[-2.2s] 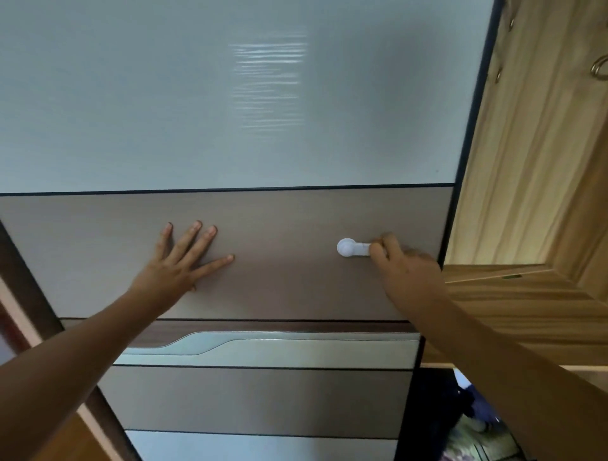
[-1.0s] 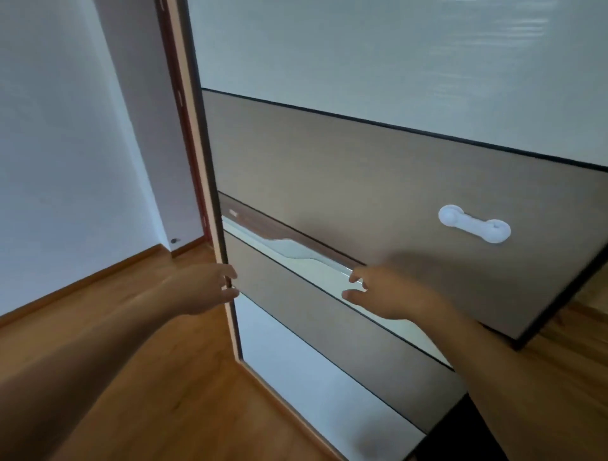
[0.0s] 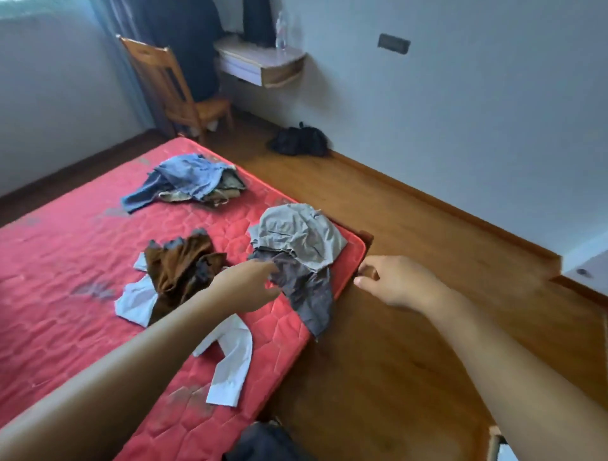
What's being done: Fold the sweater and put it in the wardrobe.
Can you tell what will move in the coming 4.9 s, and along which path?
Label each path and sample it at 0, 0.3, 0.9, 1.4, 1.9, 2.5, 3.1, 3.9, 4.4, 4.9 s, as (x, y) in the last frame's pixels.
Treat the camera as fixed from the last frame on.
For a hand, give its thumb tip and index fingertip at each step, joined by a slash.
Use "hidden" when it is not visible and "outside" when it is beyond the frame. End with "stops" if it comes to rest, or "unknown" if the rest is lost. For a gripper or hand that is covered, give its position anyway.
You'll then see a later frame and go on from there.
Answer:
brown sweater with grey trim: (181, 269) (181, 269) (181, 269) (185, 275) (174, 275) (93, 305) outside outside outside (53, 405)
left hand: (280, 289)/(278, 275) (202, 281)/(198, 279) (186, 303)/(178, 297) (203, 291)/(187, 283) (180, 310)/(183, 308) (8, 298)/(14, 285) outside unknown
right hand: (353, 278)/(360, 273) (266, 249)/(272, 244) (226, 253)/(222, 251) (212, 285)/(207, 272) (214, 280)/(190, 271) (143, 277)/(138, 269) outside outside outside (25, 313)/(21, 305)

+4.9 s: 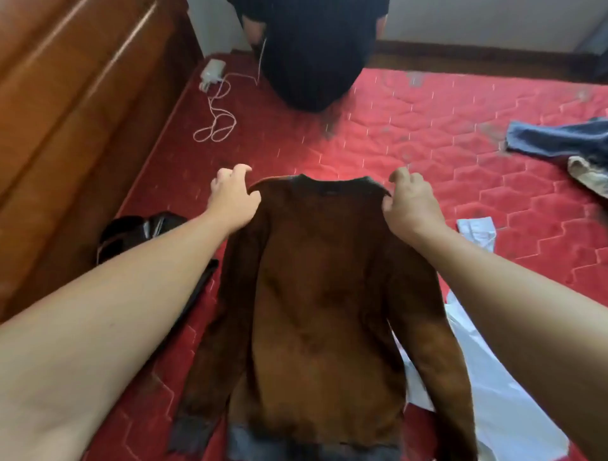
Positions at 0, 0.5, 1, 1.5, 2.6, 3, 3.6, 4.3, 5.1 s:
brown sweater with grey trim: (321, 318) (324, 317) (327, 301) (328, 299) (323, 320) (322, 330) (322, 338) (307, 319) (320, 305)
left hand: (256, 194)/(250, 173) (297, 281)/(290, 256) (297, 261)/(291, 244) (300, 235)/(296, 216) (251, 393)/(247, 370) (226, 410)/(229, 397) (343, 408)/(350, 399) (289, 388)/(296, 386) (310, 329)/(320, 315)
right hand: (391, 200)/(395, 185) (347, 286)/(363, 266) (362, 264)/(375, 252) (356, 246)/(366, 227) (377, 418)/(387, 398) (400, 444)/(395, 429) (409, 415)/(414, 408) (365, 371)/(368, 349) (395, 307)/(391, 301)

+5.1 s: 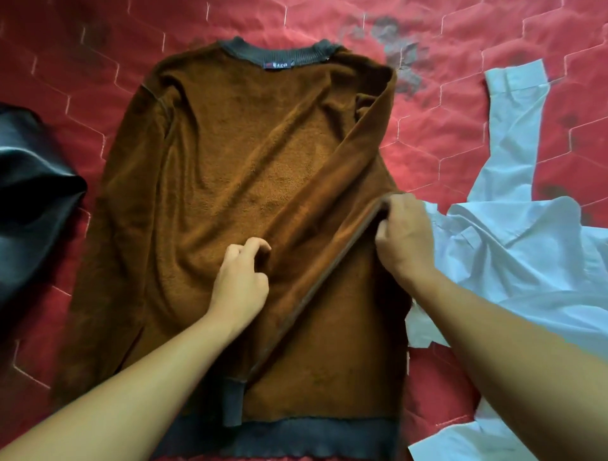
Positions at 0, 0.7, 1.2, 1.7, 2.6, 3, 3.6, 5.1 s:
left hand: (256, 272)/(270, 249) (245, 309)/(265, 289) (242, 314)/(265, 287) (235, 328)/(264, 293) (256, 321)/(252, 286) (256, 322)/(254, 283) (94, 335)/(54, 309) (145, 192)/(140, 168)
right hand: (388, 223)/(382, 214) (341, 128)/(333, 100) (387, 114)/(402, 123) (389, 84)/(401, 99) (335, 146)/(354, 114) (327, 148)/(352, 115) (215, 335)/(226, 283) (304, 360)/(301, 354)

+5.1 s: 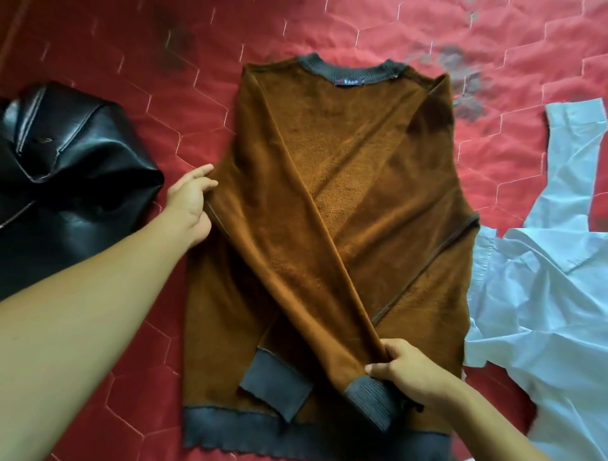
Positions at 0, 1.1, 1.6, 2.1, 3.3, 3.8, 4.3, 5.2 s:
brown sweater with grey trim: (331, 247) (332, 241) (334, 234) (335, 244) (335, 239) (334, 233) (332, 242) (343, 158)
left hand: (217, 191)/(216, 169) (285, 149)/(257, 108) (285, 134)/(260, 102) (309, 356)/(309, 309) (239, 399)/(269, 386) (219, 366)/(252, 358) (205, 441)/(230, 385) (199, 82)/(215, 63)
right hand: (360, 367)/(356, 361) (332, 229)/(351, 191) (390, 153)/(420, 121) (335, 376)/(334, 330) (380, 417)/(371, 417) (398, 377)/(370, 361) (419, 455)/(383, 404) (500, 98)/(480, 65)

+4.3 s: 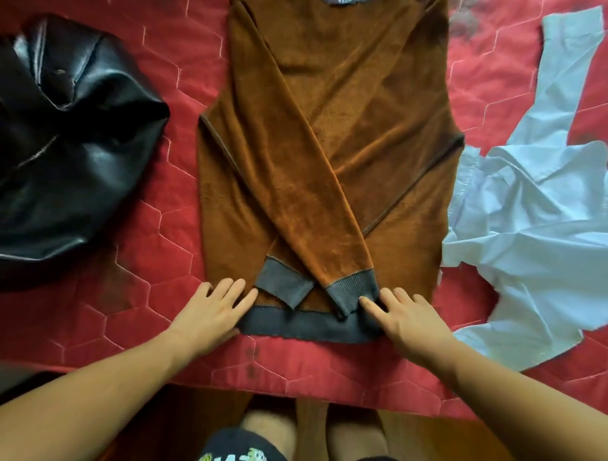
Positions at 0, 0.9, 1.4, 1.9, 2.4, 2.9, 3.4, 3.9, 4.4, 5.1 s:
brown sweater with grey trim: (328, 166) (334, 75) (331, 82) (331, 103) (321, 197) (323, 200) (331, 184) stops
left hand: (230, 329)/(246, 289) (194, 1)/outside (290, 94)/(282, 64) (288, 128)/(271, 100) (271, 217)/(260, 193) (249, 132)/(242, 126) (219, 78)/(212, 71) (293, 163)/(292, 132) (282, 221)/(282, 186) (258, 212)/(249, 178)
right hand: (399, 332)/(372, 299) (482, 1)/outside (357, 107)/(372, 73) (369, 139)/(394, 107) (370, 218)/(387, 201) (419, 137)/(428, 128) (454, 103)/(457, 91) (363, 174)/(373, 144) (342, 230)/(351, 195) (367, 225)/(382, 190)

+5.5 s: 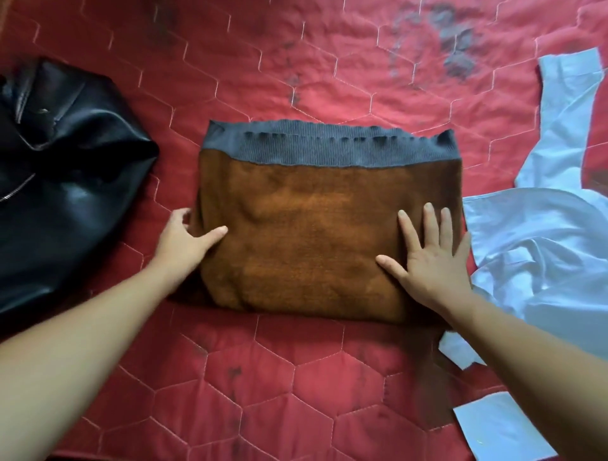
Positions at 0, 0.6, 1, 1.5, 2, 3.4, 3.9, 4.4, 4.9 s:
brown sweater with grey trim: (328, 223) (408, 208) (405, 221) (404, 222) (405, 219) (399, 222) (402, 235) (536, 248) hidden
left hand: (229, 231)/(192, 209) (453, 226)/(426, 188) (423, 250)/(436, 219) (403, 278)/(400, 234) (394, 268)/(361, 221) (379, 210)/(354, 170) (365, 221)/(362, 209) (334, 111)/(333, 75) unknown
right hand: (381, 253)/(404, 214) (458, 168)/(414, 195) (459, 247)/(453, 233) (409, 218)/(411, 184) (396, 198)/(403, 168) (404, 188)/(419, 154) (424, 209)/(420, 217) outside unknown

